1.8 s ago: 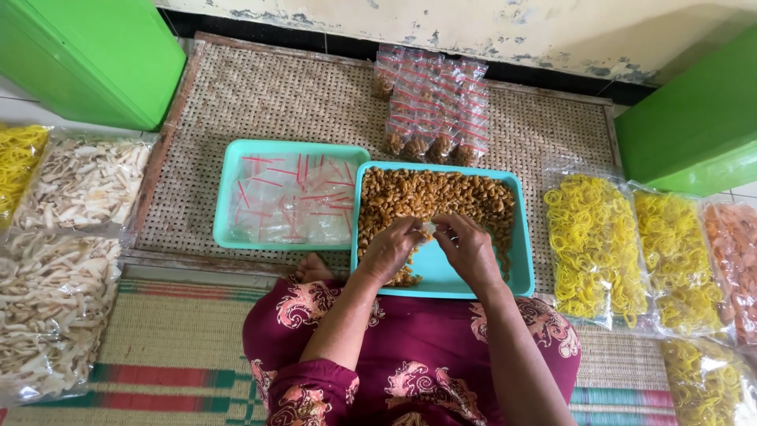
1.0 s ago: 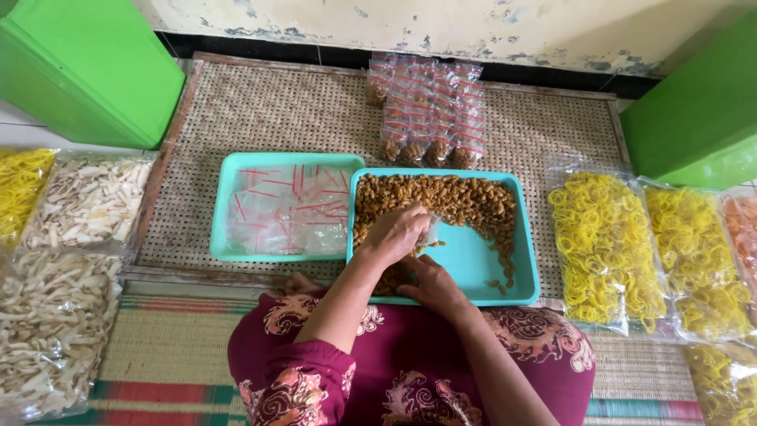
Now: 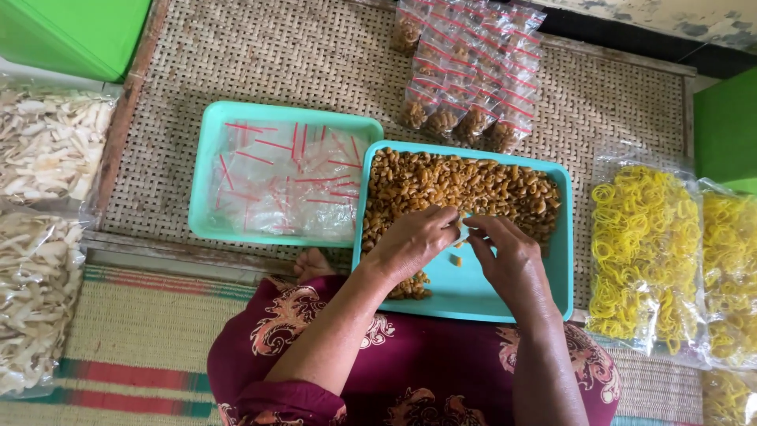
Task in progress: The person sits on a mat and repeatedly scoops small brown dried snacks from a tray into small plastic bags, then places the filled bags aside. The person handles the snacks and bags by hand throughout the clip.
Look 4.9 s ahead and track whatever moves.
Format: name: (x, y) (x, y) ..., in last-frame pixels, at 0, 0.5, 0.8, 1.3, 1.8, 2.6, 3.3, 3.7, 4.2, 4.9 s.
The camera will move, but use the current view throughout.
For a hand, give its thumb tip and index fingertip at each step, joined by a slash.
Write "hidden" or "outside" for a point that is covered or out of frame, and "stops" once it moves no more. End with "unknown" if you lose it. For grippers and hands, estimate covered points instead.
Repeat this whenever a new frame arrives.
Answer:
right hand: (472, 237)/(466, 225) (447, 268)/(455, 242) (408, 276)/(413, 258) (469, 251)/(467, 240) (458, 286)/(464, 257) (411, 276)/(419, 263) (470, 251)/(474, 234) (424, 295)/(435, 257) (410, 277)/(419, 260) (465, 236)/(468, 218)

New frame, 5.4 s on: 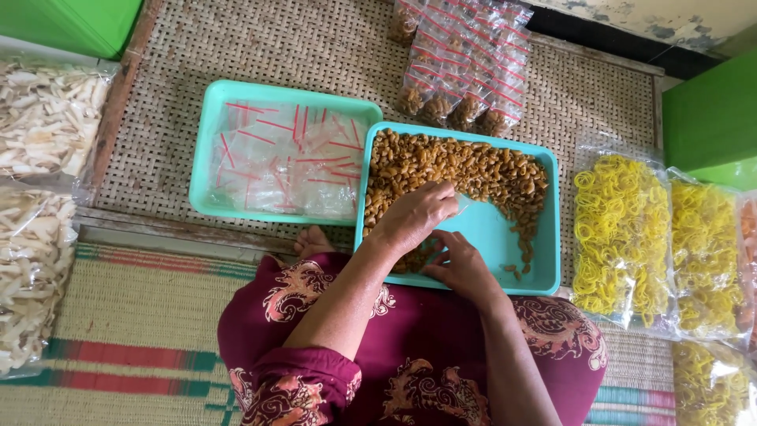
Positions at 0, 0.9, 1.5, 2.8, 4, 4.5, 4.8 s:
right hand: (422, 269)/(431, 237) (448, 234)/(452, 224) (422, 263)/(434, 229) (459, 250)/(461, 230) (460, 208)/(460, 196) (429, 268)/(445, 229) (403, 263)/(419, 233)

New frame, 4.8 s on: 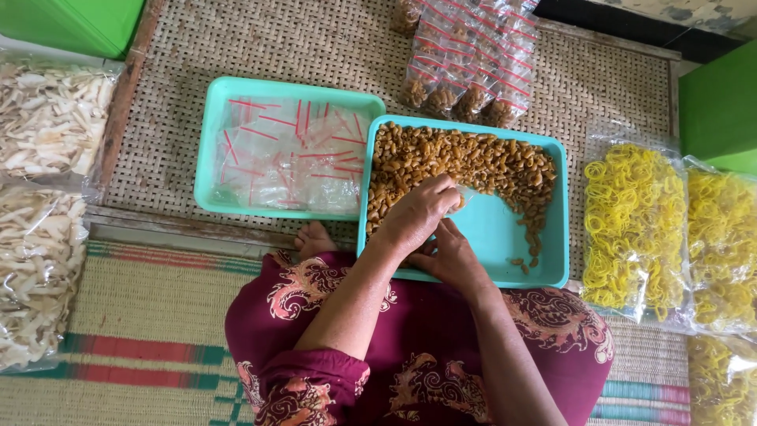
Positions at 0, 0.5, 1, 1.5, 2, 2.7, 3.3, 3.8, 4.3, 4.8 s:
small clear zip bag with red strip: (459, 200) (459, 201) (462, 199) (459, 216) (458, 222) (456, 224) stops
left hand: (451, 205)/(450, 212) (446, 200)/(445, 214) (449, 202)/(457, 209) (475, 230)/(471, 185) (456, 216)/(462, 202) (464, 210)/(460, 200) (461, 212)/(459, 210) (458, 204)/(459, 206) (461, 205)/(463, 207) (465, 211)/(465, 210)
right hand: (406, 258)/(423, 227) (443, 242)/(442, 233) (475, 214)/(471, 192) (469, 224)/(474, 221) (469, 230)/(485, 196) (462, 217)/(466, 207) (463, 211)/(463, 212) (472, 208)/(470, 212) (463, 220)/(467, 209) (469, 225)/(471, 218)

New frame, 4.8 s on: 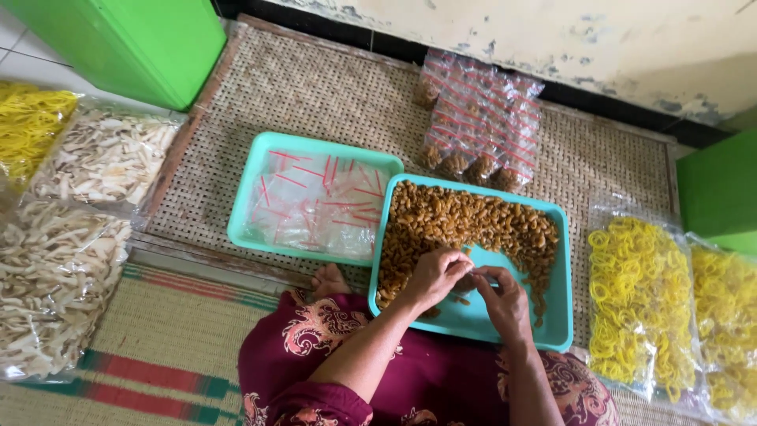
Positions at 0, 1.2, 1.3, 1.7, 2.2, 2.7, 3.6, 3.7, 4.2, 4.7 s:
small clear zip bag with red strip: (465, 280) (472, 113) (461, 97) (433, 85) (431, 104) stops
left hand: (472, 265)/(472, 264) (451, 308)/(463, 272) (452, 307)/(463, 274) (473, 302)/(468, 286) (474, 287)/(470, 284) (468, 316)/(469, 274) (457, 288)/(465, 288) (465, 280)/(469, 283) (365, 212)/(370, 209) (367, 200)/(364, 202)
right hand: (476, 279)/(478, 272) (484, 110)/(492, 112) (474, 92)/(480, 94) (444, 80)/(443, 80) (438, 97)/(437, 98) (491, 193)/(491, 192) (473, 304)/(478, 262) stops

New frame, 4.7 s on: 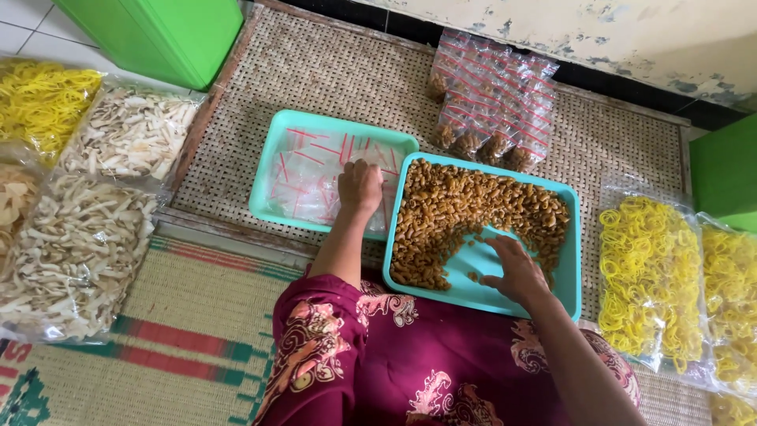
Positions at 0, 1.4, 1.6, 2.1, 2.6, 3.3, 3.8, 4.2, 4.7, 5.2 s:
small clear zip bag with red strip: (368, 173) (451, 199) (462, 206) (472, 220) (472, 231) (481, 231) (487, 242) (472, 212) (473, 223) (480, 241)
left hand: (375, 181)/(373, 183) (448, 213)/(439, 203) (457, 217)/(448, 207) (457, 234)/(456, 220) (447, 229)/(473, 203) (460, 227)/(467, 230) (467, 244)/(473, 253) (460, 218)/(466, 219) (458, 221)/(460, 229) (466, 241)/(473, 246)
right hand: (481, 282)/(487, 241) (483, 271)/(492, 235) (481, 238)/(479, 207) (487, 227)/(490, 222) (490, 245)/(493, 239) (494, 239)/(495, 236) (491, 250)/(492, 233) (391, 275)/(398, 247) (459, 271)/(457, 253) (515, 300)/(538, 263)

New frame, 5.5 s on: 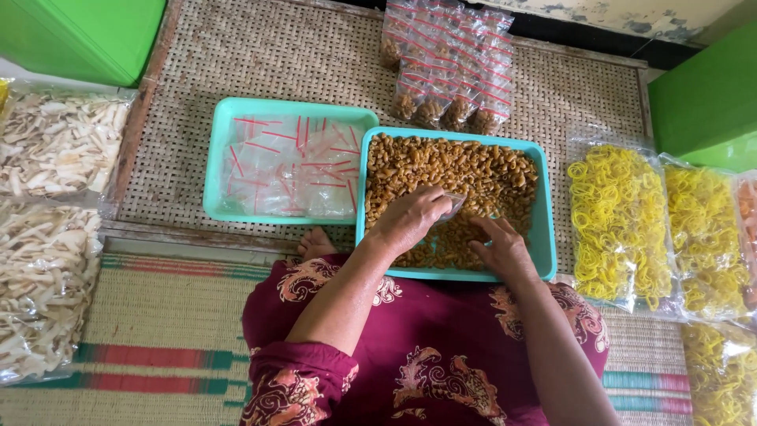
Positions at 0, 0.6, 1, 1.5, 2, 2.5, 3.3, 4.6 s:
small clear zip bag with red strip: (452, 205) (455, 208) (456, 204) (453, 205) (452, 206) (450, 207) (458, 204) (468, 202)
left hand: (436, 210)/(442, 214) (434, 212)/(441, 221) (439, 208)/(450, 212) (439, 212)/(440, 219) (439, 213)/(439, 220) (435, 211)/(438, 219) (442, 211)/(445, 217) (455, 211)/(465, 212)
right hand: (471, 248)/(472, 221) (475, 214)/(472, 204) (472, 208)/(472, 191) (467, 264)/(481, 232) (467, 253)/(469, 244) (473, 219)/(474, 212) (447, 258)/(459, 224) (480, 211)/(476, 207)

